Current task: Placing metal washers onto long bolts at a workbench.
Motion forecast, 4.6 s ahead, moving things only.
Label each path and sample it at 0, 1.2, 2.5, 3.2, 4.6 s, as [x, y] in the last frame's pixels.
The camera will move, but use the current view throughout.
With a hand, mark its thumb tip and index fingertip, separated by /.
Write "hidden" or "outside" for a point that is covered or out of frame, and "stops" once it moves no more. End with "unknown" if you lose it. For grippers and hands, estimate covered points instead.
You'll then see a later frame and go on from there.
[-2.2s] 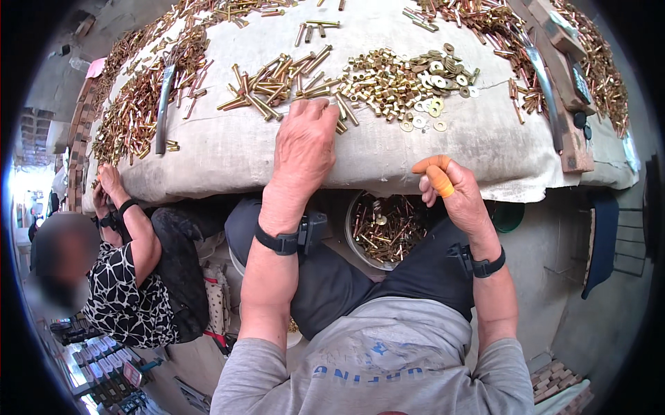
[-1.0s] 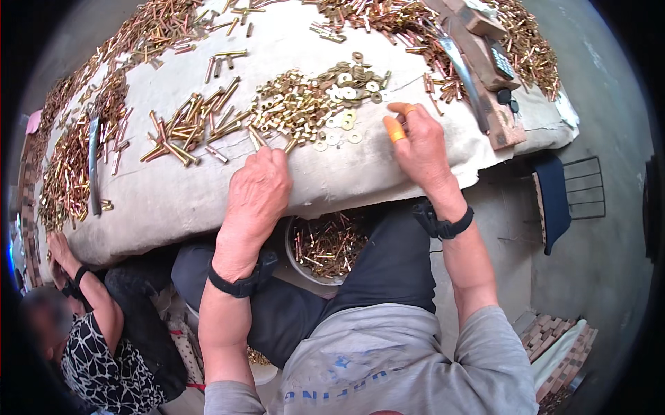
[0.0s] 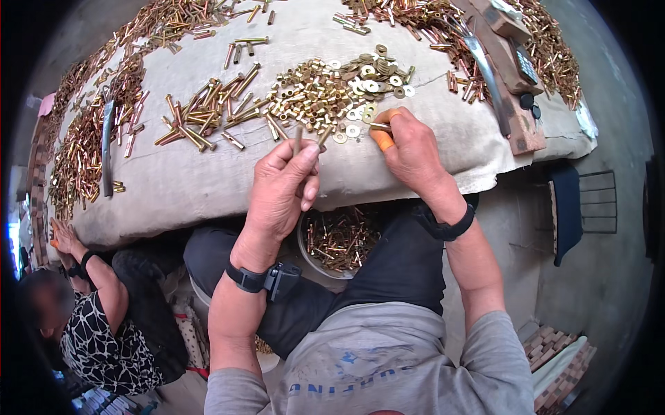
long brass bolt: [322, 139] [336, 176] [323, 156] [333, 173] [347, 183]
long brass bolt: [298, 141] [323, 168] [302, 155] [322, 164] [337, 178]
brass anchor sleeve: [379, 126] [354, 170] [331, 149] [344, 168] [356, 178]
small brass cone nut: hidden hidden [361, 122] [353, 164] [367, 175]
left hand: [310, 147]/[318, 149] [334, 175]/[335, 178] [322, 158]/[326, 154] [337, 176]/[337, 174] [345, 190]/[345, 181]
right hand: [378, 132]/[382, 122] [364, 174]/[350, 161] [365, 130]/[364, 121] [355, 161]/[357, 164] [358, 172]/[361, 180]

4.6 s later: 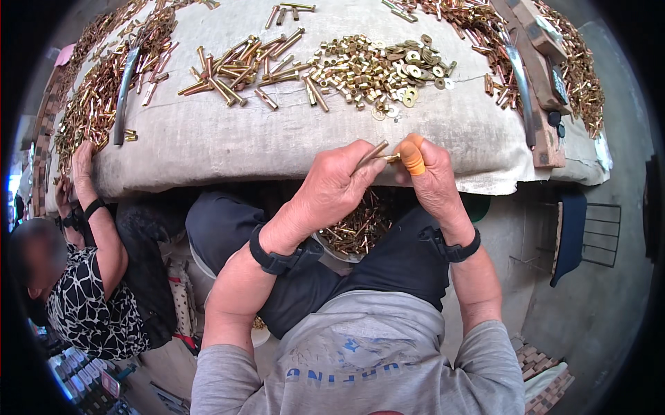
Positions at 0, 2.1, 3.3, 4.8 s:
long brass bolt: [380, 161] [386, 182] hidden hidden
long brass bolt: [371, 155] [387, 174] [237, 95] [387, 145]
brass anchor sleeve: [391, 158] [393, 179] hidden hidden
brass anchor sleeve: [266, 99] [266, 99] [263, 113] [413, 131]
left hand: [377, 168]/[379, 159] [375, 187]/[386, 174] [255, 92]/[252, 94] [379, 140]/[381, 150]
right hand: [391, 152]/[392, 161] [401, 156]/[398, 165] [274, 124]/[282, 116] [407, 136]/[394, 127]

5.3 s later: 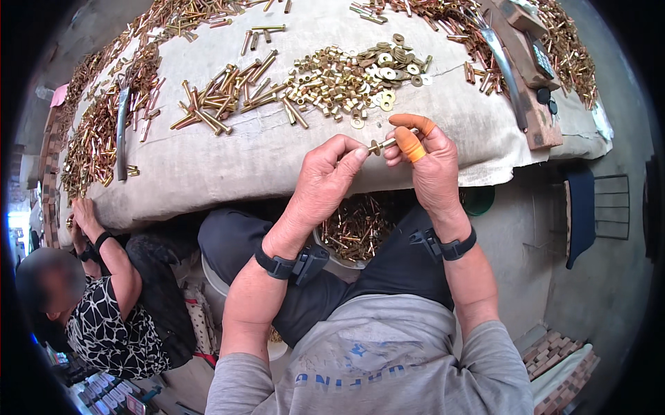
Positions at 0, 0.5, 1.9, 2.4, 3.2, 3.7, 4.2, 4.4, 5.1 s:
long brass bolt: [370, 149] [362, 154] [357, 159] [340, 134] [356, 150] [368, 167] [356, 154] [359, 157] hidden
brass anchor sleeve: [393, 141] [371, 150] [362, 156] [345, 131] [361, 149] [373, 167] [360, 153] [362, 157] hidden
flat metal washer: [375, 147] [359, 155] hidden hidden hidden hidden hidden hidden hidden
small brass cone nut: hidden hidden [380, 152] [355, 124] [367, 146] [379, 164] [367, 150] [369, 154] hidden
left hand: [363, 150]/[365, 157] [356, 141]/[365, 142] [370, 158]/[366, 160] [344, 137]/[340, 136] [356, 154]/[353, 159] [369, 167]/[367, 171] [355, 156]/[354, 165] [354, 158]/[355, 168] [277, 118]/[285, 108]
right hand: [400, 129]/[392, 119] [386, 143]/[370, 139] [376, 146]/[378, 150] [402, 124]/[357, 138] [413, 143]/[385, 133] [382, 156]/[379, 159] [378, 188]/[376, 197] [374, 155]/[369, 149] [392, 157]/[375, 158]

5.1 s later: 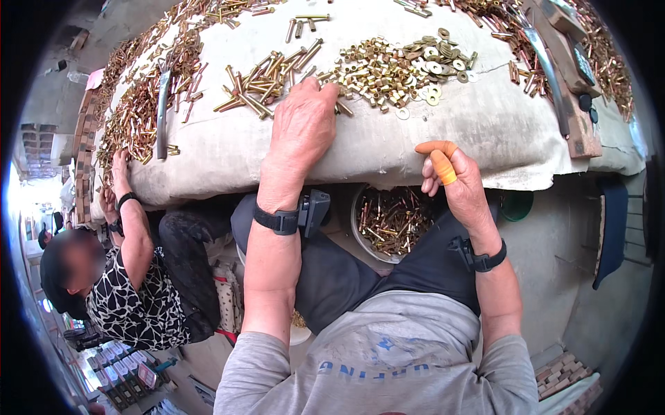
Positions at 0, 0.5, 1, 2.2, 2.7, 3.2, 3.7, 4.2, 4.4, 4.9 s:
long brass bolt: [343, 107] [365, 124] [399, 134] [412, 140] [409, 135] [410, 140] [400, 141] [364, 125] [380, 123] [395, 141]
brass anchor sleeve: [337, 109] [371, 124] [425, 133] [434, 120] [447, 123] [432, 132] [415, 134] [372, 119] [385, 121] [401, 139]
flat metal washer: hidden hidden hidden [420, 137] [413, 134] [416, 138] [402, 140] hidden hidden hidden
small brass cone nut: hidden hidden hidden hidden hidden hidden hidden hidden [400, 101] [408, 136]
left hand: [322, 105]/[330, 95] [360, 133]/[356, 122] [401, 149]/[405, 134] [402, 140]/[405, 148] [399, 138]/[400, 146] [402, 142]/[403, 149] [398, 133]/[409, 143] [374, 124]/[382, 123] [380, 128]/[381, 131] [397, 146]/[396, 151]
right hand: [435, 152]/[419, 152] [408, 148]/[403, 137] [426, 135]/[416, 125] [428, 128]/[416, 122] [441, 124]/[426, 117] [449, 125]/[424, 119] [437, 124]/[425, 116] [389, 111]/[395, 102] [408, 111]/[408, 102] [415, 136]/[409, 130]

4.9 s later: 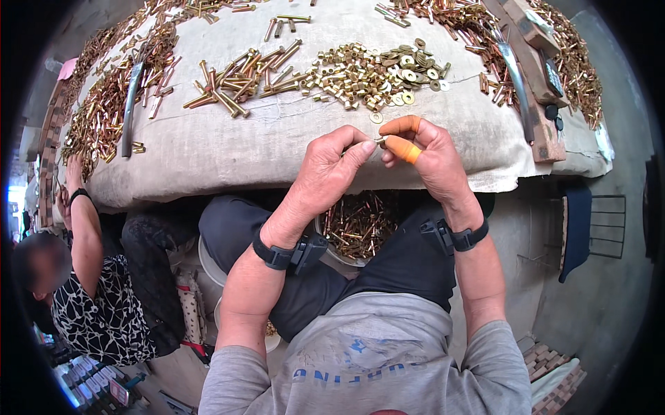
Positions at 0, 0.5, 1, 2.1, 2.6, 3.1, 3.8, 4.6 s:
long brass bolt: [371, 143] [373, 154] [369, 146] [382, 159] [386, 198] hidden hidden hidden
brass anchor sleeve: [377, 141] [379, 151] [371, 142] [387, 157] [391, 197] hidden hidden hidden
small brass cone nut: [382, 139] [386, 149] [372, 138] [392, 156] [396, 196] hidden hidden hidden
left hand: [371, 148]/[369, 153] [380, 158]/[376, 155] [371, 150]/[369, 141] [379, 159]/[378, 168] [387, 204]/[384, 194] [396, 150]/[399, 142] [390, 149]/[396, 143] [391, 149]/[397, 144]
right hand: [389, 139]/[383, 133] [392, 135]/[388, 153] [418, 138]/[367, 141] [403, 175]/[392, 177] [426, 158]/[415, 152] [481, 146]/[480, 136] [543, 75]/[559, 80] [543, 78]/[555, 87]

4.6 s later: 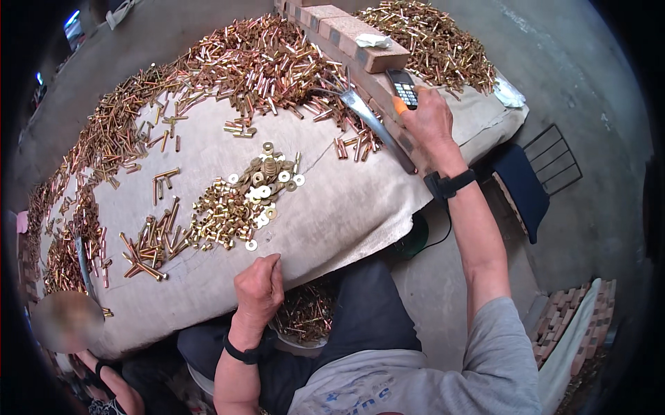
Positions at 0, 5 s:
right hand: [398, 99]/[418, 96] [335, 181]/[331, 171]

